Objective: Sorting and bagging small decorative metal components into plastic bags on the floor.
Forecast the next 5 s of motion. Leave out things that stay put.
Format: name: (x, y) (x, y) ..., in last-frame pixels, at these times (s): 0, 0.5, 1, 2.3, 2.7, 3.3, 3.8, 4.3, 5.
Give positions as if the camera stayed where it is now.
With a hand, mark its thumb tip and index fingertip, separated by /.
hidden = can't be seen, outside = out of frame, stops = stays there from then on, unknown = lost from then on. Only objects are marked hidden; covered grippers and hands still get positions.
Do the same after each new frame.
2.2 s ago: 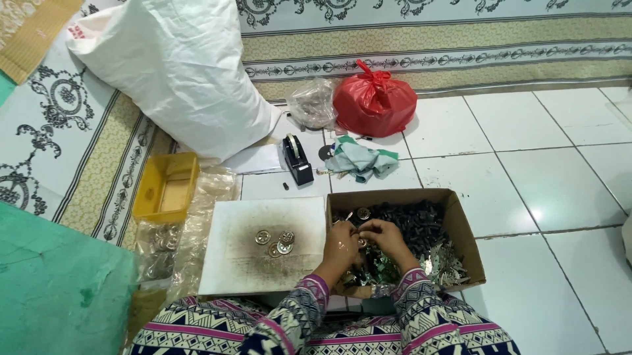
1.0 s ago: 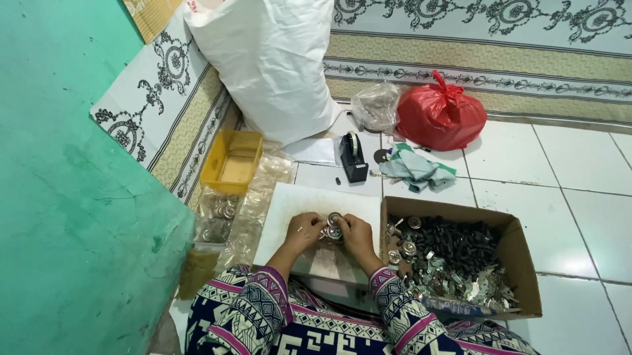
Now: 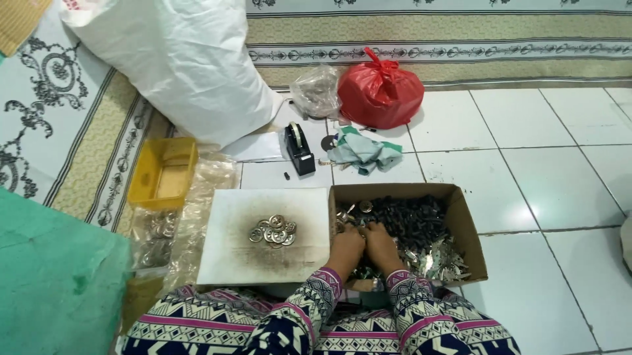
bunch of round silver metal ornaments: hidden hidden (365, 233) (267, 233) (276, 233) (276, 233) (276, 233) (276, 233) hidden
bunch of round silver metal ornaments: hidden hidden hidden hidden hidden hidden hidden (364, 228) (308, 250)
left hand: (353, 240)/(354, 239) (354, 239)/(354, 240) (359, 230)/(355, 226) (270, 236)/(270, 228) (280, 231)/(285, 217) (351, 250)/(353, 238) (357, 238)/(358, 231) (361, 236)/(355, 223) (304, 260)/(300, 248)
right hand: (369, 242)/(359, 233) (367, 241)/(364, 228) (372, 226)/(375, 217) (274, 237)/(282, 222) (338, 217)/(338, 207) (363, 242)/(361, 231) (364, 237)/(362, 229) (369, 228)/(372, 220) (312, 250)/(315, 246)

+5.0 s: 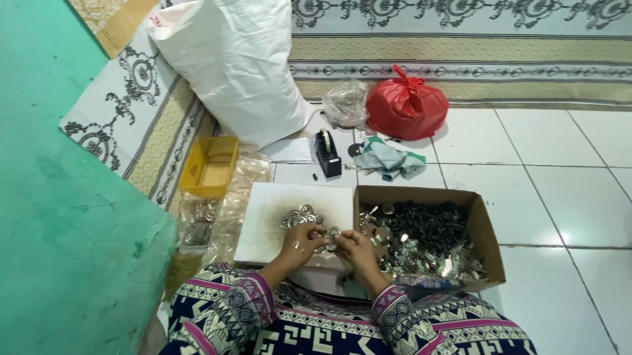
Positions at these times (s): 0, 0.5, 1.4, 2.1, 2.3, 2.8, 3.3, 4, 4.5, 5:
bunch of round silver metal ornaments: (331, 239) (302, 215) (302, 219) (302, 219) (302, 219) hidden hidden hidden hidden hidden
bunch of round silver metal ornaments: hidden hidden hidden hidden hidden (385, 210) (333, 223) (303, 212) stops
left hand: (327, 245)/(324, 235) (297, 217)/(292, 213) (373, 228)/(374, 225) (369, 228)/(367, 223) (367, 231)/(366, 225) (384, 216)/(382, 209) (334, 220)/(331, 213) (304, 217)/(299, 209) (300, 207)/(297, 207) (298, 210)/(290, 209)
right hand: (335, 238)/(337, 235) (305, 212)/(310, 213) (380, 225)/(381, 219) (376, 222)/(373, 214) (372, 219)/(371, 214) (389, 206)/(393, 198) (346, 229)/(342, 225) (306, 218)/(311, 216) (297, 219)/(301, 208) (303, 221)/(304, 206)

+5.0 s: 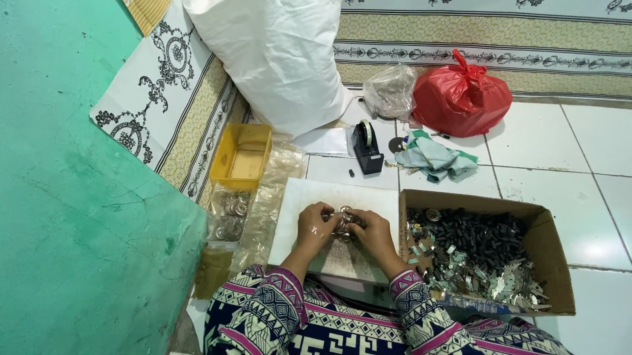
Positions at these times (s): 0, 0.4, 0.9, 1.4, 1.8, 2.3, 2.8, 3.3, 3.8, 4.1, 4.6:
bunch of round silver metal ornaments: (342, 219) (354, 225) hidden hidden hidden hidden hidden hidden hidden hidden hidden
bunch of round silver metal ornaments: hidden hidden hidden hidden hidden (437, 226) (384, 250) (344, 223) (347, 223) hidden hidden
left hand: (341, 216)/(332, 213) (341, 214)/(343, 204) (422, 235)/(423, 240) (412, 233)/(414, 211) (416, 229)/(412, 216) (439, 226)/(433, 215) (378, 246)/(375, 234) (341, 229)/(331, 221) (332, 213)/(328, 205) (403, 229)/(407, 226) (410, 230)/(409, 233)
right hand: (346, 228)/(347, 212) (373, 220)/(372, 207) (437, 231)/(434, 222) (425, 228)/(422, 215) (426, 229)/(424, 214) (441, 222)/(440, 217) (390, 252)/(391, 241) (352, 226)/(354, 217) (358, 219)/(356, 208) (419, 217)/(419, 208) (424, 231)/(419, 225)

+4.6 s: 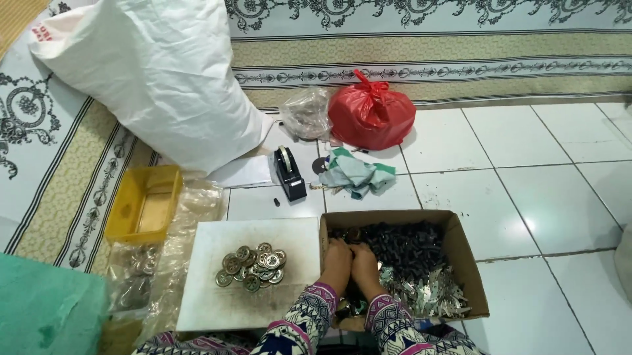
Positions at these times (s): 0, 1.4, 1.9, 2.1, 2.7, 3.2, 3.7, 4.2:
bunch of round silver metal ornaments: hidden (345, 258) (298, 264) (272, 269) (244, 267) hidden hidden hidden
left hand: (338, 254)/(337, 257) (335, 263)/(334, 247) (296, 273)/(292, 255) (268, 277)/(263, 261) (227, 265)/(232, 258) (264, 265)/(270, 255) (335, 272)/(332, 266) (343, 270)/(341, 269)
right hand: (350, 254)/(346, 247) (350, 260)/(357, 250) (310, 268)/(316, 252) (282, 271)/(287, 255) (255, 267)/(255, 253) (321, 250)/(322, 239) (348, 268)/(342, 260) (350, 261)/(350, 256)

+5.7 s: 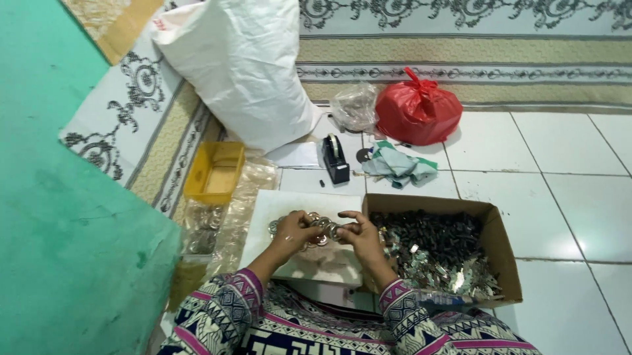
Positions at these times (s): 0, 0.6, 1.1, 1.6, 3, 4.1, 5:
bunch of round silver metal ornaments: (329, 229) (300, 228) (321, 229) hidden hidden hidden hidden
small clear plastic bag: hidden hidden hidden hidden hidden (232, 220) (220, 217)
left hand: (325, 234)/(315, 229) (295, 230)/(293, 224) (312, 227)/(311, 219) (382, 245)/(383, 243) (388, 265)/(389, 261) (230, 236)/(227, 232) (218, 226)/(215, 216)
right hand: (336, 232)/(340, 214) (307, 223)/(311, 221) (343, 217)/(346, 209) (384, 257)/(382, 252) (399, 255)/(393, 252) (236, 238)/(237, 229) (226, 225)/(227, 225)

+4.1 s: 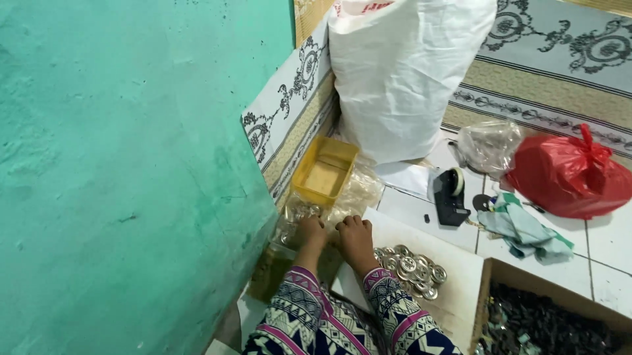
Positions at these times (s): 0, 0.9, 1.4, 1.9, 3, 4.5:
small clear plastic bag: (338, 219) (336, 215) (421, 259) (411, 238) (399, 236) (383, 233)
left hand: (323, 230)/(320, 225) (328, 222)/(326, 210) (398, 242)/(406, 233) (416, 257)/(412, 251) (401, 249)/(394, 240) (379, 245)/(381, 237)
right hand: (336, 238)/(339, 230) (339, 226)/(341, 226) (435, 266)/(430, 263) (432, 261)/(441, 264) (417, 246)/(426, 218) (396, 279)/(396, 255)

